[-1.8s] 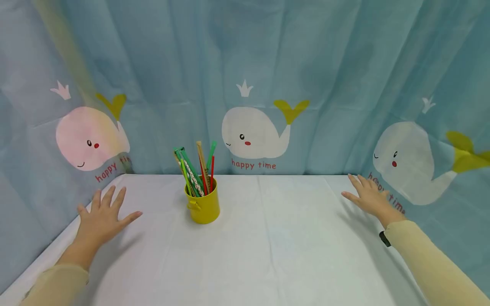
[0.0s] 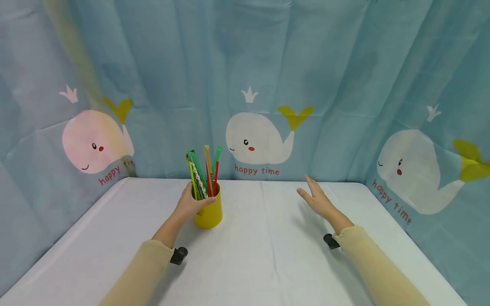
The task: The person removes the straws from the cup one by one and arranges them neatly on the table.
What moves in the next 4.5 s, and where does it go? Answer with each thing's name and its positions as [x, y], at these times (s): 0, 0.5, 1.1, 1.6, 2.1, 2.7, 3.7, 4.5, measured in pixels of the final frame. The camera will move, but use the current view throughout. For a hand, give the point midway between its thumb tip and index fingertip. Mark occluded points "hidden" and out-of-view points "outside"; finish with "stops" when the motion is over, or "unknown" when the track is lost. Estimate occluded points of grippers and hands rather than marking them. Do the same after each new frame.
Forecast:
red straw: [216, 182] [216, 182] [216, 182] [216, 182] [216, 182] [215, 181] [226, 168] [250, 168]

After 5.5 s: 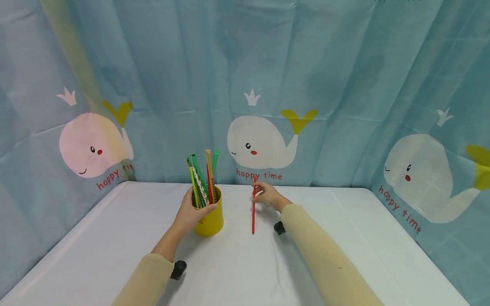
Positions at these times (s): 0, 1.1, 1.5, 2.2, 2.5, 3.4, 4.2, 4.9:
right hand: [246, 193] [240, 208] [241, 210] [242, 209] [242, 209] [243, 205] [224, 179] [205, 181]

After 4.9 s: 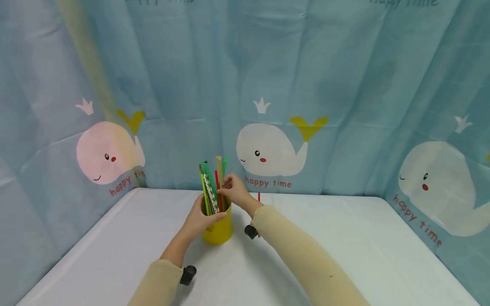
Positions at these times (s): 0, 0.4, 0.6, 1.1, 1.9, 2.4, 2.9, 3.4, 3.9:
red straw: [219, 195] [219, 195] [218, 195] [216, 196] [230, 192] [251, 169] [272, 185] [275, 202] [275, 212]
right hand: [215, 188] [213, 190] [210, 189] [206, 193] [221, 184] [249, 156] [265, 175] [266, 193] [266, 204]

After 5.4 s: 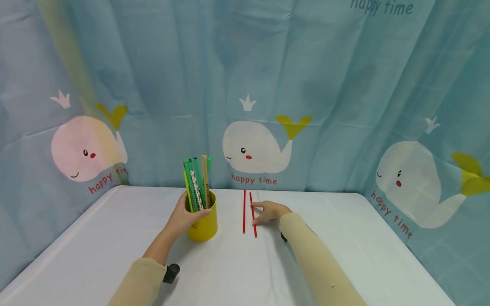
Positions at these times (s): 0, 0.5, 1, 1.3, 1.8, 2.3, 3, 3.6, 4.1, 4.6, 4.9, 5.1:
red straw: [253, 215] [256, 212] [254, 212] [254, 211] [252, 212] [250, 211] [249, 203] stops
right hand: [246, 216] [246, 214] [246, 213] [246, 213] [247, 211] [247, 210] [248, 194] [215, 182] [192, 186] [189, 187] stops

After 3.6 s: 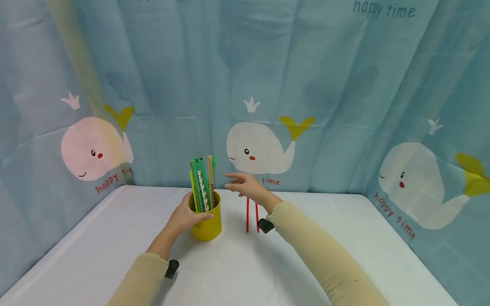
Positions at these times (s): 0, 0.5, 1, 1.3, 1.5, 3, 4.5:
green and white striped straw: [204, 191] [204, 191] [202, 192] [203, 192] [202, 192] [219, 188] [267, 186]
right hand: [219, 182] [197, 186] [194, 186] [194, 188] [192, 188] [209, 184] [260, 176]

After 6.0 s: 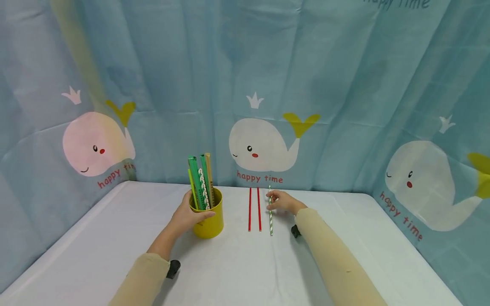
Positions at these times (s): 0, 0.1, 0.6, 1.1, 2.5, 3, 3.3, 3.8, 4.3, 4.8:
right hand: [262, 203] [262, 204] [266, 209] [262, 211] [260, 209] [261, 207] [262, 205] [255, 193] [230, 183] [210, 181]

